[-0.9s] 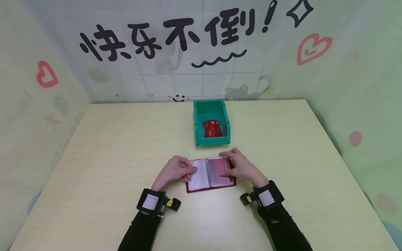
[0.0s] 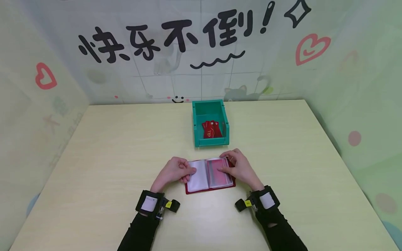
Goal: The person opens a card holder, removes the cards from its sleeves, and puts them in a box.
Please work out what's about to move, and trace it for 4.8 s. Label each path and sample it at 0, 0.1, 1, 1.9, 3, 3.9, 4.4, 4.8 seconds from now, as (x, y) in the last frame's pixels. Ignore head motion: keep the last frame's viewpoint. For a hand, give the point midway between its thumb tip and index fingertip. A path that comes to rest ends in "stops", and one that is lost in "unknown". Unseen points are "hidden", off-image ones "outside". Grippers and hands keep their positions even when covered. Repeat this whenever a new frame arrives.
red VIP card: (219, 172) (218, 172) (216, 171) (199, 173) (200, 176) (204, 174) (209, 174) (212, 173)
right hand: (216, 161) (217, 161) (217, 160) (202, 171) (205, 171) (206, 173) (210, 171) (213, 169)

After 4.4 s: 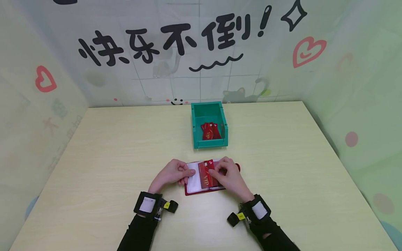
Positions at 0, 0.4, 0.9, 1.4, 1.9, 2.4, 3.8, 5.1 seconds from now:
red VIP card: (208, 174) (210, 174) (213, 172) (215, 156) (215, 134) (211, 126) hidden hidden
right hand: (209, 172) (212, 170) (214, 166) (216, 151) (216, 125) (208, 117) (203, 131) (215, 163)

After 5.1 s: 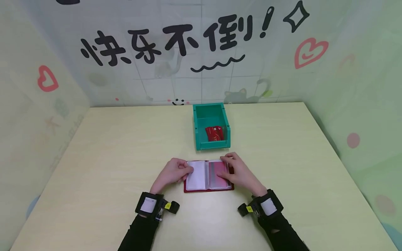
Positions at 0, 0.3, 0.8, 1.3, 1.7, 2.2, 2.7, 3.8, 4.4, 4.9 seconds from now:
red VIP card: (218, 175) (218, 175) (218, 175) (217, 176) (216, 175) (209, 173) (198, 176) stops
right hand: (216, 164) (216, 164) (216, 164) (219, 162) (219, 163) (210, 165) (204, 170) stops

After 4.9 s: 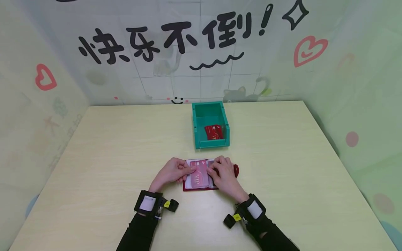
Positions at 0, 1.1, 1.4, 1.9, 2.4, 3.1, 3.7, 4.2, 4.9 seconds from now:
red VIP card: (199, 174) (201, 173) (202, 173) (208, 172) (213, 169) (217, 146) (213, 127) (211, 128) hidden
right hand: (205, 170) (206, 169) (204, 172) (209, 169) (212, 159) (215, 136) (210, 120) (207, 123) (206, 128)

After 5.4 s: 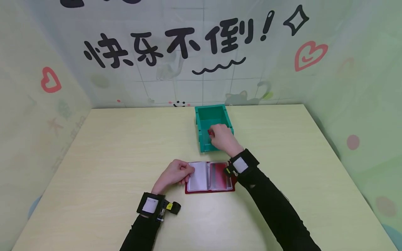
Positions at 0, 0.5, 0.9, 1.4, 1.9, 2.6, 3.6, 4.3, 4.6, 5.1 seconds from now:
red VIP card: (219, 176) (219, 176) (219, 176) (219, 176) (221, 179) (205, 177) (202, 180) stops
left hand: (191, 172) (191, 173) (192, 173) (212, 167) (211, 164) (204, 159) (193, 168) stops
right hand: (208, 136) (214, 171) (221, 172) (219, 170) (220, 164) (216, 166) (206, 173) stops

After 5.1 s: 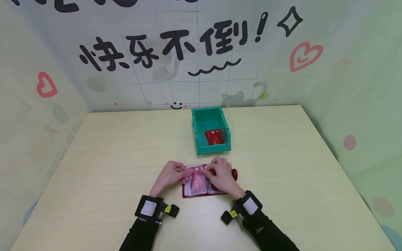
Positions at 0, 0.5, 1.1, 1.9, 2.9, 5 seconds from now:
red VIP card: (199, 180) (200, 179) (202, 178) (215, 170) (214, 131) hidden
right hand: (201, 172) (203, 172) (204, 172) (213, 161) (209, 121) (205, 135)

